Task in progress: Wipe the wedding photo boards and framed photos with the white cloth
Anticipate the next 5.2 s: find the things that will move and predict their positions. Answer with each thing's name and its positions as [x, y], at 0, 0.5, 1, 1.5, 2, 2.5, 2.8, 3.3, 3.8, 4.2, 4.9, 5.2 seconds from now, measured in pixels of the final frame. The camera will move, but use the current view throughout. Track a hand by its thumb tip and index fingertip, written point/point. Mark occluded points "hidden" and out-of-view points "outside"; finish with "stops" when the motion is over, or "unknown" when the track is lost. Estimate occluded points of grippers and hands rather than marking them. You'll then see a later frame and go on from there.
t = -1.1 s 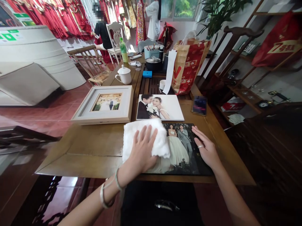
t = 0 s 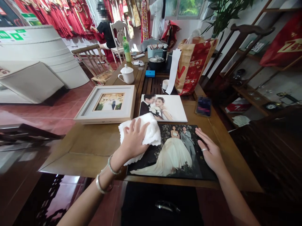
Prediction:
white cloth: [140, 135] [137, 179] [145, 139] [144, 163] [152, 146] [158, 155] [162, 135] [171, 163] [174, 148] [175, 161] [185, 192] [189, 182]
left hand: [146, 142]/[148, 125] [132, 208]/[151, 164] [148, 155]/[155, 129] [141, 187]/[158, 150] [159, 166]/[164, 135] [167, 180]/[172, 143] [172, 152]/[175, 127] [183, 187]/[186, 151] [184, 170]/[190, 141] [186, 184]/[192, 151] outside/[206, 184] [209, 223]/[207, 175]

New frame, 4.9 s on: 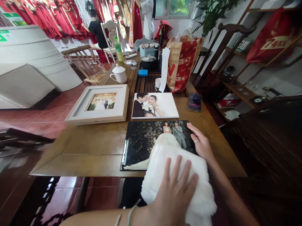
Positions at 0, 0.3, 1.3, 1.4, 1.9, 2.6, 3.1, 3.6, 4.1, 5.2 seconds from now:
white cloth: [178, 183] [182, 173] [151, 131] [147, 131] [144, 149] [143, 165] [137, 139] [139, 151] [143, 147] [169, 168]
left hand: [196, 223]/[198, 174] [200, 209]/[198, 165] [159, 144]/[163, 123] [153, 143]/[159, 124] [152, 168]/[159, 138] [145, 188]/[157, 149] [144, 149]/[150, 127] [142, 165]/[152, 141] [147, 165]/[160, 139] [176, 194]/[186, 157]

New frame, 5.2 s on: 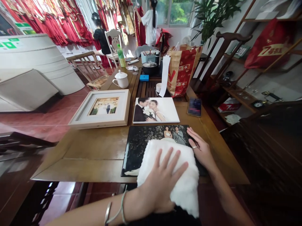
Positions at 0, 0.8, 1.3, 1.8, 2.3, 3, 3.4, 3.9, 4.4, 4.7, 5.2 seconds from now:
white cloth: [170, 175] [171, 158] [172, 137] [180, 180] [169, 132] [164, 142] [161, 153] [160, 135] [157, 179] [159, 151] [154, 160]
left hand: [177, 202]/[188, 163] [179, 180]/[189, 151] [184, 154]/[185, 130] [195, 219]/[198, 173] [182, 146]/[180, 125] [176, 159]/[175, 133] [172, 177]/[175, 144] [169, 151]/[171, 129] [166, 209]/[174, 166] [166, 173]/[172, 143] [162, 185]/[168, 148]

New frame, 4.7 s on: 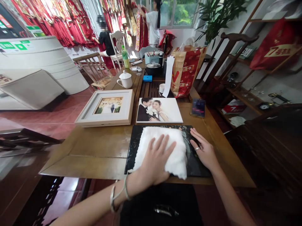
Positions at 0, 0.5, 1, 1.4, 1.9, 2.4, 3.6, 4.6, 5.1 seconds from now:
white cloth: [161, 151] [156, 159] [158, 142] [153, 151] [153, 152] [142, 157] [134, 173] [143, 157] [153, 169]
left hand: [169, 173]/[175, 143] [164, 184]/[171, 148] [166, 158]/[170, 134] [161, 173]/[167, 142] [157, 171]/[167, 143] [142, 183]/[156, 149] [125, 197]/[148, 158] [142, 181]/[154, 146] [164, 194]/[166, 153]

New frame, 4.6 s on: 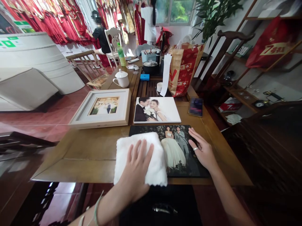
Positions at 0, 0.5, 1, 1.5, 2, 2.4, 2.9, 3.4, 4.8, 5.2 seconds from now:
white cloth: [141, 158] [152, 170] [159, 135] [168, 162] [173, 152] [176, 152] [178, 167] [173, 155] [158, 175] [156, 142]
left hand: [141, 183]/[152, 147] [163, 195]/[165, 154] [169, 152]/[167, 126] [178, 186]/[180, 149] [185, 176]/[184, 142] [186, 173]/[186, 141] [189, 192]/[191, 153] [187, 177]/[183, 142] [164, 201]/[173, 158] [163, 159]/[167, 133]

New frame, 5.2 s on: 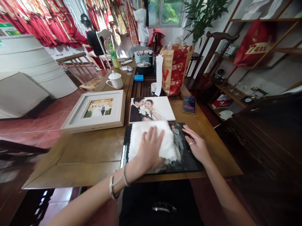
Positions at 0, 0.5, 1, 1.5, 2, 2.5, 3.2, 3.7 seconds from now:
white cloth: [152, 141] [143, 166] [147, 135] [139, 167] [143, 135] [133, 167] [94, 147] [92, 151]
left hand: [160, 158]/[163, 132] [148, 190]/[158, 152] [156, 150]/[158, 127] [146, 188]/[151, 150] [152, 148]/[152, 125] [138, 189]/[144, 152] [95, 162]/[108, 140] [130, 173]/[127, 156]

